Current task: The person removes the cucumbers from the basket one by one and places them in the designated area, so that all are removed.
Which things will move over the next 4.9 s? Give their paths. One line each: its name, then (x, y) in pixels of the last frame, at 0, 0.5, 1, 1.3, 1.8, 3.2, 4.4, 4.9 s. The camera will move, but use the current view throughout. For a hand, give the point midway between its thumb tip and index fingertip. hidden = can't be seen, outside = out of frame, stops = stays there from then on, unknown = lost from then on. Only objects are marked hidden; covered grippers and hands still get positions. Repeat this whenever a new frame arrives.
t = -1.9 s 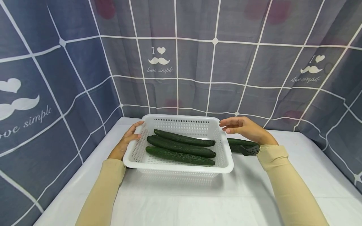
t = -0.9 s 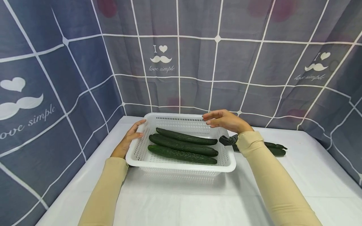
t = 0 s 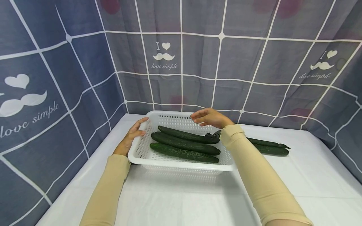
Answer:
dark green tapered cucumber: (188, 136) (188, 136) (188, 136) (188, 136) (188, 136) (187, 129) (187, 121) (192, 121)
right hand: (192, 120) (187, 122) (188, 130) (189, 134) (192, 138) (187, 130) (192, 123) (200, 122)

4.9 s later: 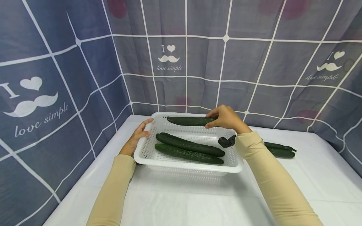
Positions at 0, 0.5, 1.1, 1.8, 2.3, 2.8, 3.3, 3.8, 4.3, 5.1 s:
dark green tapered cucumber: (197, 122) (205, 121) (216, 123) (231, 128) (241, 131) (249, 133) (259, 138) (268, 143) (273, 150) (273, 157)
right hand: (205, 123) (216, 122) (228, 125) (243, 131) (252, 134) (259, 136) (270, 140) (277, 146) (282, 154) (272, 160)

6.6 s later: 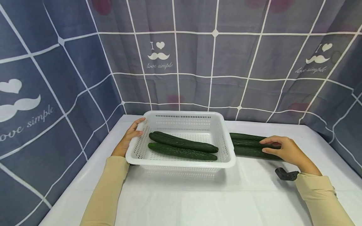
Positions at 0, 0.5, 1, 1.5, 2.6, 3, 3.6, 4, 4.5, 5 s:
right hand: (262, 148) (255, 144) (243, 138) (233, 133) (212, 127) (205, 126) (194, 131) (187, 134) (181, 136) (181, 141)

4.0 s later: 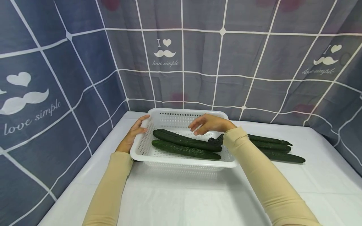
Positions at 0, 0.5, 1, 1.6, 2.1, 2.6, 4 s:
thick dark green cucumber: (187, 142) (187, 142) (187, 142) (187, 142) (187, 141) (187, 137) (187, 125)
right hand: (191, 132) (185, 134) (184, 139) (186, 145) (186, 143) (187, 138) (184, 126)

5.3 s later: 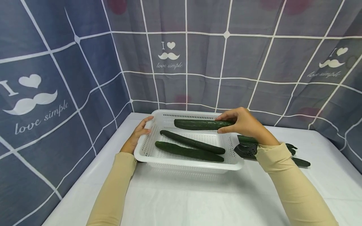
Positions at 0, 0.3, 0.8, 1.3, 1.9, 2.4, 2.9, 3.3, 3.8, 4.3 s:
thick dark green cucumber: (209, 125) (218, 128) (234, 133) (247, 141) (258, 146) (269, 150) (277, 154) (278, 158) (278, 163) (277, 165)
right hand: (216, 127) (226, 130) (241, 137) (253, 143) (265, 148) (275, 152) (281, 158) (284, 163) (277, 167) (274, 168)

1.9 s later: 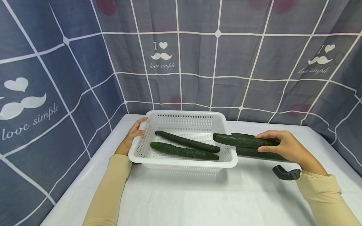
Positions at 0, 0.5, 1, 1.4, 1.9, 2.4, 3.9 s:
thick dark green cucumber: (251, 143) (262, 147) (270, 150) (271, 154) (271, 159) stops
right hand: (258, 145) (268, 149) (275, 154) (277, 159) (271, 163) (268, 164) (266, 154)

